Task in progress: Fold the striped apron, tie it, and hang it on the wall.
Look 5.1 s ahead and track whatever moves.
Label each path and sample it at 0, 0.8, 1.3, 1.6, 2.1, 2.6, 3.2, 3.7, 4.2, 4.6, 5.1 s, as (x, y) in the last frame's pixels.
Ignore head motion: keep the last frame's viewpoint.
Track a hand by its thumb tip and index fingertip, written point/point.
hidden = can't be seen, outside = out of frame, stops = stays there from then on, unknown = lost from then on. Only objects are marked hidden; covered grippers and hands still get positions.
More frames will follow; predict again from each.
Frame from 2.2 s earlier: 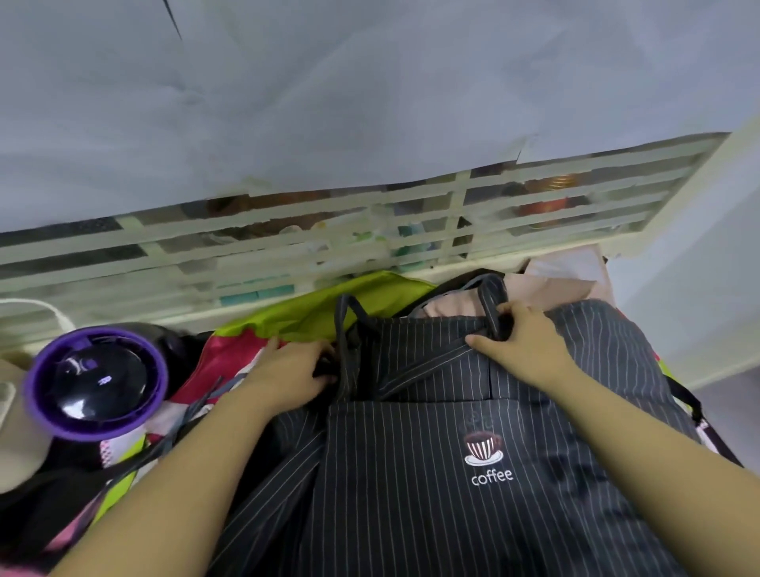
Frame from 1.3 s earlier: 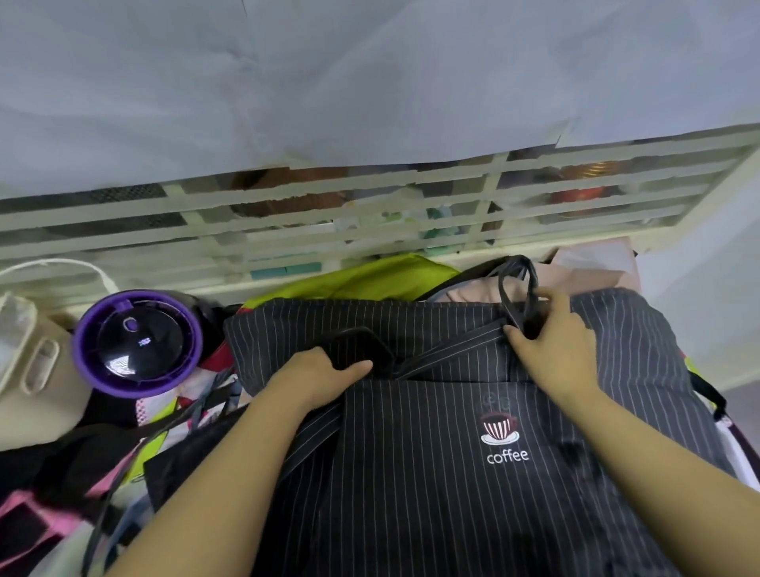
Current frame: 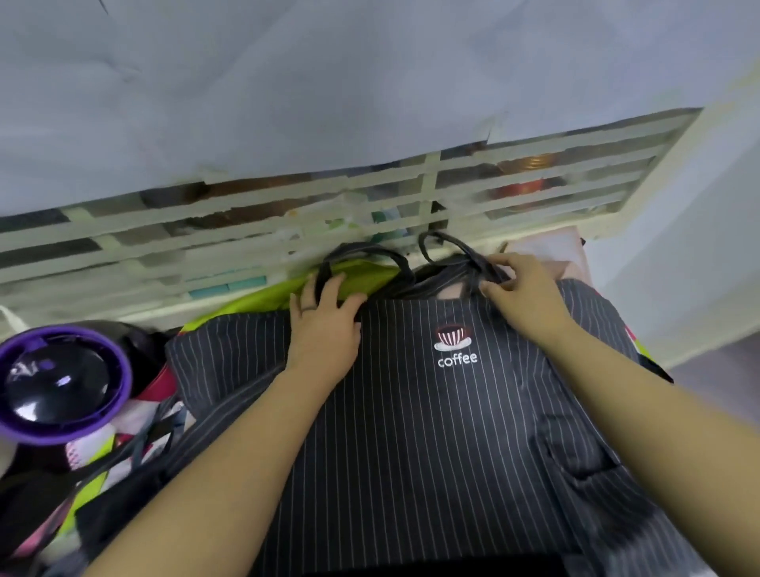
dark gray pinstriped apron: (410, 428) (403, 466) (439, 494) (444, 485) (466, 494) (481, 524) (466, 559) (446, 553) (403, 563) (378, 555) (414, 540)
left hand: (353, 327)/(358, 300) outside/(491, 541) outside/(534, 544) outside/(556, 566) outside outside outside outside outside outside (282, 534)/(288, 494)
right hand: (482, 282)/(484, 257) (681, 571)/(695, 527) outside (750, 571)/outside (705, 559)/(707, 516) outside outside outside outside/(255, 564) outside/(211, 528) (396, 471)/(400, 428)

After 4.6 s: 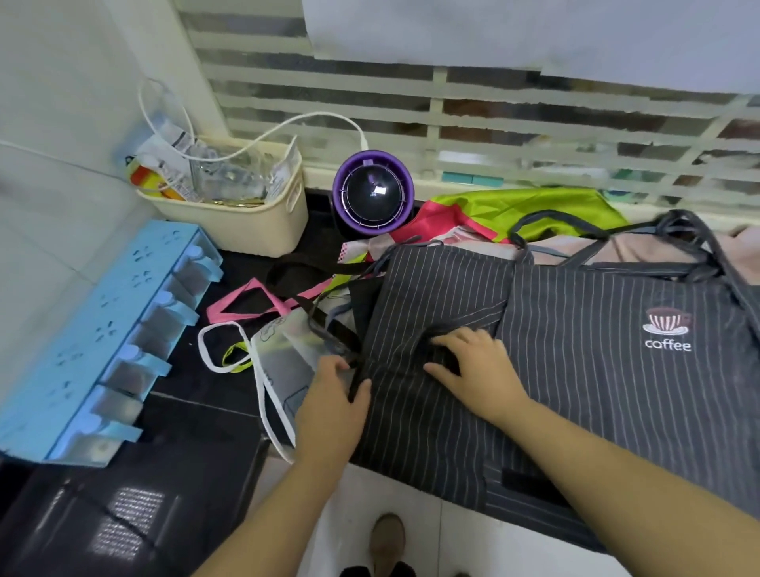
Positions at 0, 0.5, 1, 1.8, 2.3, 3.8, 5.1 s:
dark gray pinstriped apron: (576, 387) (591, 404) (584, 381) (595, 349) (598, 358) (607, 410) (607, 392)
left hand: (364, 374)/(346, 362) (493, 348)/(497, 329) (509, 294)/(492, 279) (527, 267)/(528, 250) (605, 332)/(616, 287) (440, 508)/(493, 441) (384, 296)/(397, 298)
right hand: (426, 360)/(430, 330) (584, 355)/(590, 332) (606, 264)/(600, 258) (620, 244)/(615, 234) (690, 262)/(690, 261) outside/(603, 463) (683, 354)/(679, 359)

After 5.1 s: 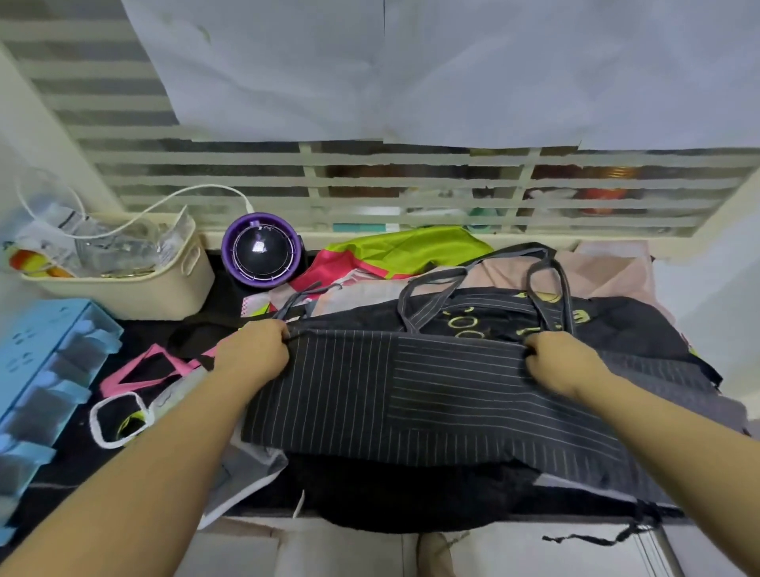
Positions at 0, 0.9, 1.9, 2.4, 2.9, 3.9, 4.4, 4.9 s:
dark gray pinstriped apron: (475, 399) (474, 395) (470, 390) (469, 386) (467, 393) (483, 400) (473, 394) (454, 408)
left hand: (273, 343)/(287, 343) (436, 377)/(430, 341) (537, 417)/(521, 375) (537, 427)/(525, 381) (487, 433)/(478, 402) (366, 508)/(402, 435) (352, 415)/(372, 417) (311, 373)/(306, 378)
right hand: (534, 355)/(531, 359) (544, 345)/(563, 358) (713, 454)/(730, 451) (711, 438)/(738, 407) (553, 407)/(548, 386) (521, 500)/(488, 431) (553, 419)/(544, 435) (528, 411)/(533, 411)

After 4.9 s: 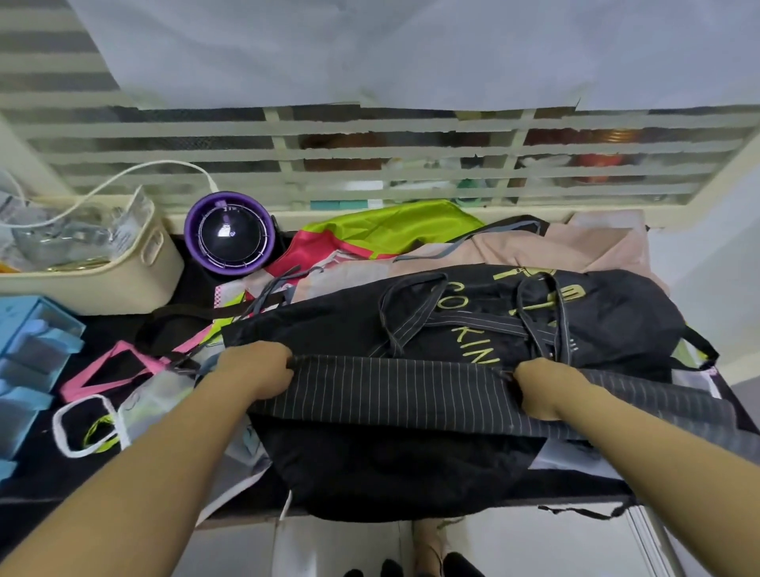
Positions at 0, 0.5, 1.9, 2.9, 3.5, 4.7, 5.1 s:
dark gray pinstriped apron: (445, 395) (460, 397) (439, 395) (450, 393) (460, 388) outside outside
left hand: (293, 366)/(287, 371) (378, 408)/(402, 379) (483, 413)/(473, 363) (473, 437)/(467, 385) (427, 415)/(447, 365) outside outside
right hand: (522, 394)/(528, 394) (484, 370)/(491, 368) (636, 365)/(628, 375) (533, 432)/(519, 387) (516, 429)/(489, 394) outside outside

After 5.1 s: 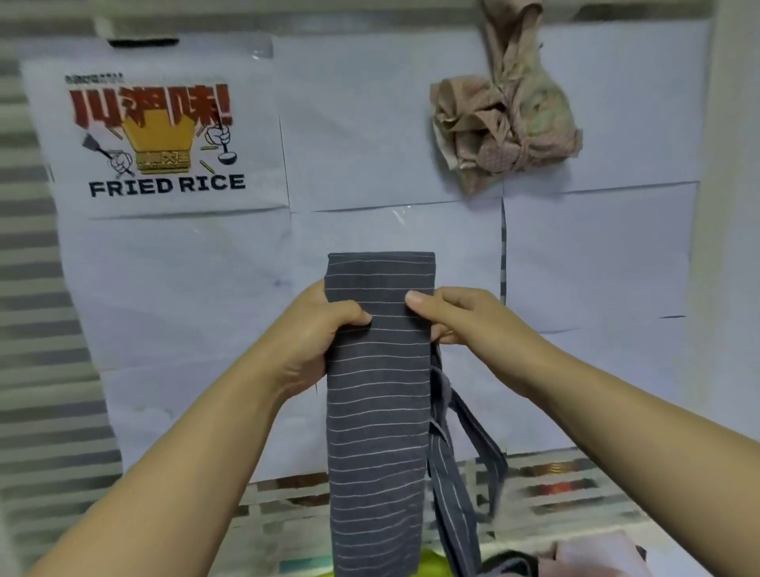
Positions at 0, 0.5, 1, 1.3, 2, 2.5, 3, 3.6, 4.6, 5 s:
dark gray pinstriped apron: (380, 404) (395, 375) (442, 341) (446, 365) (392, 377) (360, 402) (389, 379) (416, 379) (404, 340) (404, 365)
left hand: (369, 314)/(391, 283) (388, 255)/(396, 240) (422, 172)/(415, 147) (411, 199)/(391, 178) (369, 324)/(365, 283) (347, 339)/(346, 303) (371, 317)/(364, 278) (383, 360)/(403, 337) (352, 393)/(386, 357) (429, 391)/(407, 333)
right hand: (404, 293)/(408, 327) (402, 249)/(386, 247) (428, 167)/(415, 171) (413, 239)/(404, 230) (424, 393)/(403, 372) (469, 398)/(462, 359) (409, 358)/(380, 364) (425, 378)/(412, 384) (478, 319)/(451, 315) (432, 342)/(416, 314)

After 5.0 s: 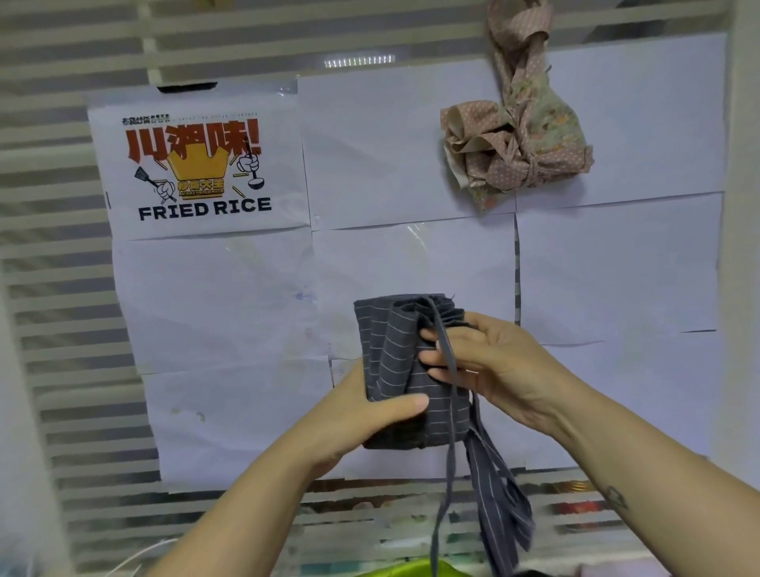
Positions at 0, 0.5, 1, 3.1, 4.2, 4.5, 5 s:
dark gray pinstriped apron: (412, 375) (403, 394) (391, 391) (384, 378) (389, 430) (389, 445) outside
left hand: (435, 400)/(417, 345) (405, 367)/(388, 336) (396, 348)/(376, 332) (355, 328)/(368, 331) (351, 394)/(365, 401) (362, 379)/(351, 375) outside
right hand: (436, 353)/(425, 326) (399, 346)/(399, 320) (403, 327)/(422, 327) (601, 551)/outside (467, 419)/(480, 435) (443, 423)/(468, 456) outside

